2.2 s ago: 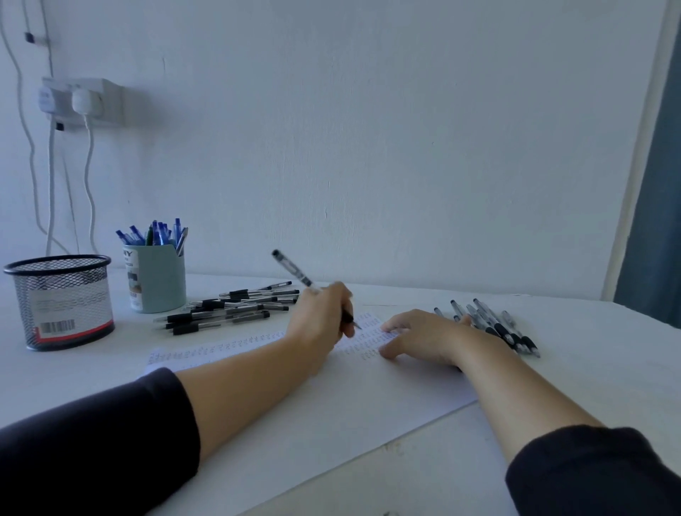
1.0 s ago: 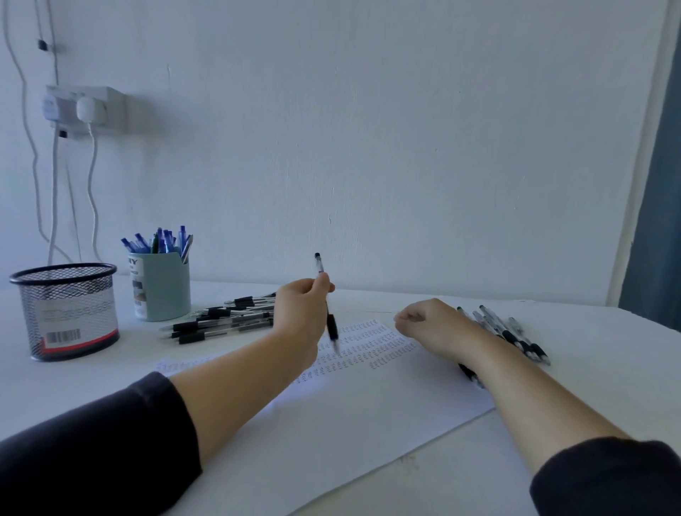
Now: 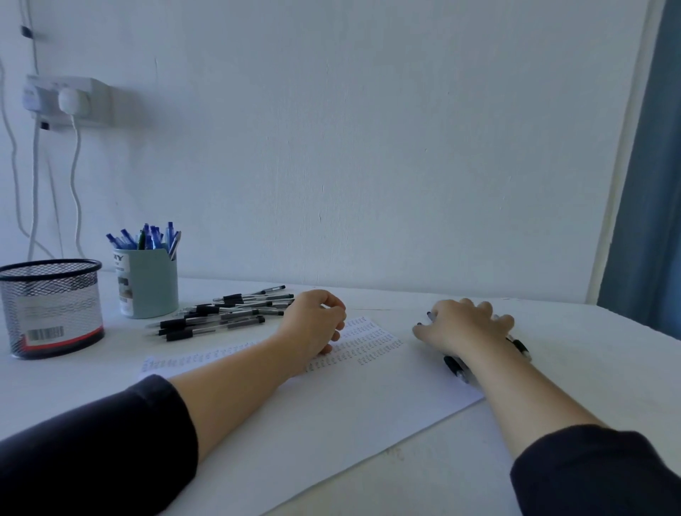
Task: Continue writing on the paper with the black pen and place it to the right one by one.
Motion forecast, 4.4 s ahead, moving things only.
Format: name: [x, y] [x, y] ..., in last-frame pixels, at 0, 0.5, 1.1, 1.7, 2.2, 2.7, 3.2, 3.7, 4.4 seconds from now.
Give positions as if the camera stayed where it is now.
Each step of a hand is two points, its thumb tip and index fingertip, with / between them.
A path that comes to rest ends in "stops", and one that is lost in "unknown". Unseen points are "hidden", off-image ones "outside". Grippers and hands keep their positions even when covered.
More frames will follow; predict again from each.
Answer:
black pen with clear barrel: hidden hidden hidden [248, 312] [265, 286] [278, 300] [300, 254] [301, 299] [303, 309]
left hand: [336, 313]/[346, 314] [338, 322]/[346, 328] [253, 304]/[268, 306] [267, 308]/[277, 308] [317, 303]/[281, 310] [289, 313]/[293, 293] [332, 246]/[329, 267] [334, 333]/[330, 323] [326, 341]/[328, 334]
right hand: [425, 325]/[436, 321] [389, 337]/[380, 316] [347, 369]/[339, 342] [348, 368]/[337, 337] [352, 371]/[337, 339] [347, 368]/[337, 335] [359, 363]/[344, 330] [361, 359]/[354, 328] [360, 358]/[354, 328]

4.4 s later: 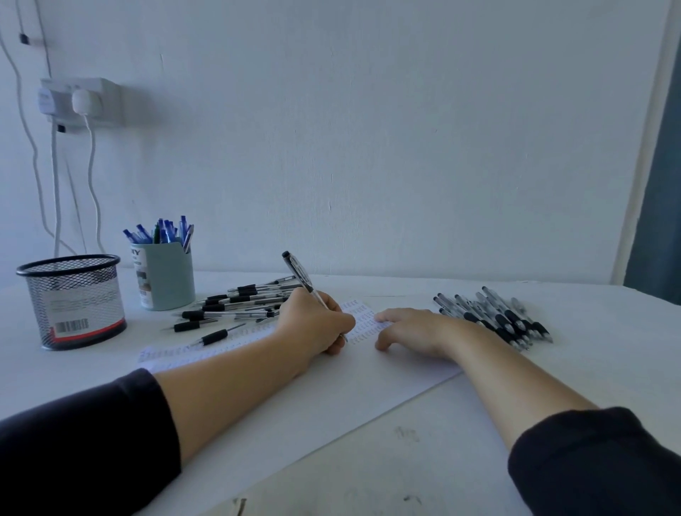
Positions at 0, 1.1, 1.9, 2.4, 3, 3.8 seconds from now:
black pen with clear barrel: [315, 296] [317, 294] [319, 294] [296, 282] [284, 278] [295, 281]
left hand: [339, 327]/[341, 321] [341, 326]/[341, 322] [343, 328]/[344, 325] [331, 293]/[332, 300] [289, 245]/[302, 261] [287, 248]/[319, 266]
right hand: [374, 344]/[367, 314] [374, 344]/[367, 314] [374, 343]/[368, 314] [375, 343]/[368, 313] [375, 343]/[366, 314] [369, 316]/[359, 305]

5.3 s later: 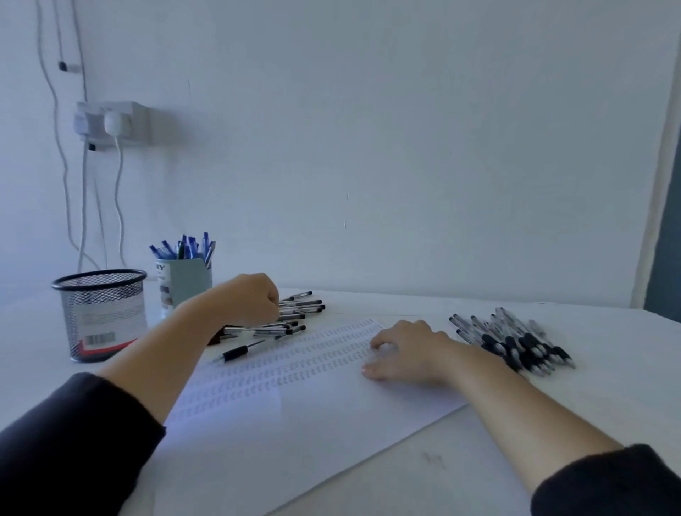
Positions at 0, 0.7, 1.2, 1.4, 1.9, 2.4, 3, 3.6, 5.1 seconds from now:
black pen with clear barrel: [257, 344] [257, 344] [261, 320] [283, 288] [280, 296] [294, 298] [299, 277] [338, 315] [343, 318]
left hand: [265, 311]/[269, 321] [253, 301]/[263, 300] [286, 303]/[290, 303] [292, 287]/[304, 278] [331, 310]/[300, 302] [334, 320]/[313, 299] [341, 281]/[338, 285] [358, 345]/[357, 338] [355, 348]/[356, 342]
right hand: [361, 365]/[366, 341] [363, 366]/[369, 337] [359, 366]/[375, 336] [360, 365]/[375, 337] [361, 365]/[375, 337] [364, 366]/[374, 336] [385, 377]/[383, 339] [383, 378]/[392, 329] [383, 376]/[390, 335]

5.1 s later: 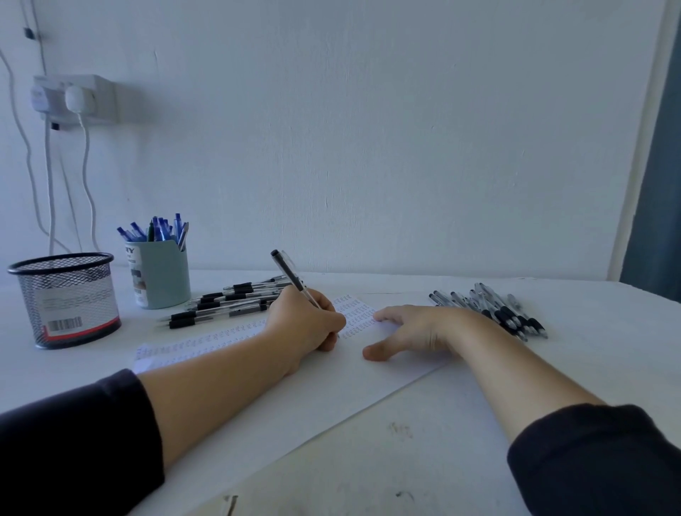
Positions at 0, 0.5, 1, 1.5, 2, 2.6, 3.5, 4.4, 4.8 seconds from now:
black pen with clear barrel: [304, 291] [305, 291] [306, 291] [291, 285] [271, 271] [282, 282] [473, 297] hidden hidden
left hand: [331, 325]/[332, 320] [333, 326]/[335, 321] [335, 325]/[336, 322] [331, 304]/[331, 308] [260, 241]/[278, 257] [278, 249]/[295, 272] [331, 281]/[329, 275] [232, 278]/[248, 280] [239, 302]/[247, 303]
right hand: [359, 352]/[368, 312] [358, 352]/[368, 312] [358, 354]/[369, 312] [360, 353]/[370, 312] [361, 353]/[370, 312] [359, 350]/[368, 311] [471, 292]/[475, 288] [338, 345]/[348, 321] [343, 347]/[349, 320]

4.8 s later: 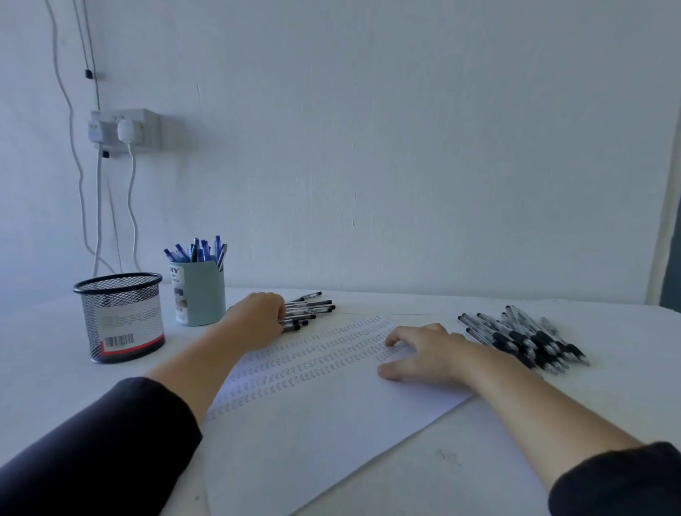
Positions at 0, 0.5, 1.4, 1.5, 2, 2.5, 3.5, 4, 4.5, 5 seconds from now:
black pen with clear barrel: hidden [266, 320] [279, 291] [277, 293] [288, 299] [319, 284] [342, 307] [346, 309] stops
left hand: [274, 321]/[281, 322] [273, 320]/[280, 322] [327, 290]/[315, 283] [332, 298]/[308, 296] [326, 322]/[315, 306] [339, 270]/[329, 293] [366, 340]/[369, 344] stops

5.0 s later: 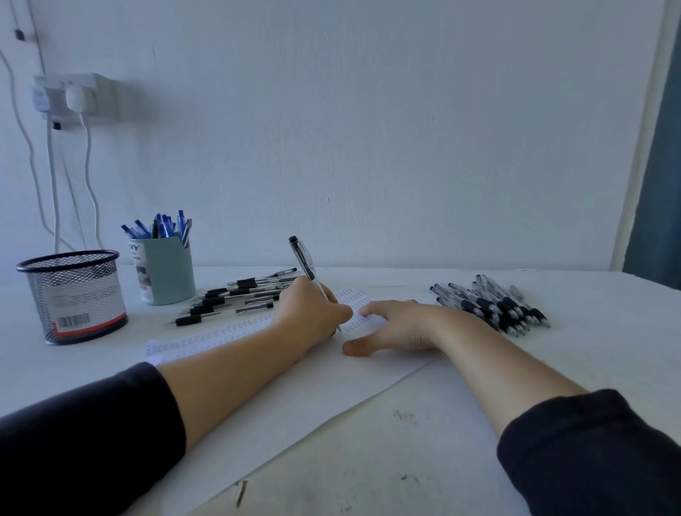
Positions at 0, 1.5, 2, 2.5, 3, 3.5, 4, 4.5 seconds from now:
black pen with clear barrel: [315, 281] [280, 268] [279, 266] [286, 273] [335, 281] [483, 280] [483, 298] hidden
left hand: [340, 313]/[339, 315] [306, 258]/[320, 283] [272, 247]/[289, 253] [286, 258]/[303, 258] [326, 268]/[319, 263] [332, 284]/[335, 278] [325, 286]/[336, 289] [234, 276]/[259, 282]
right hand: [339, 350]/[355, 308] [340, 347]/[354, 307] [360, 309]/[369, 302] [362, 306]/[368, 304] [337, 281]/[339, 285] [482, 278]/[481, 278] [455, 271]/[457, 273] [339, 334]/[346, 309]

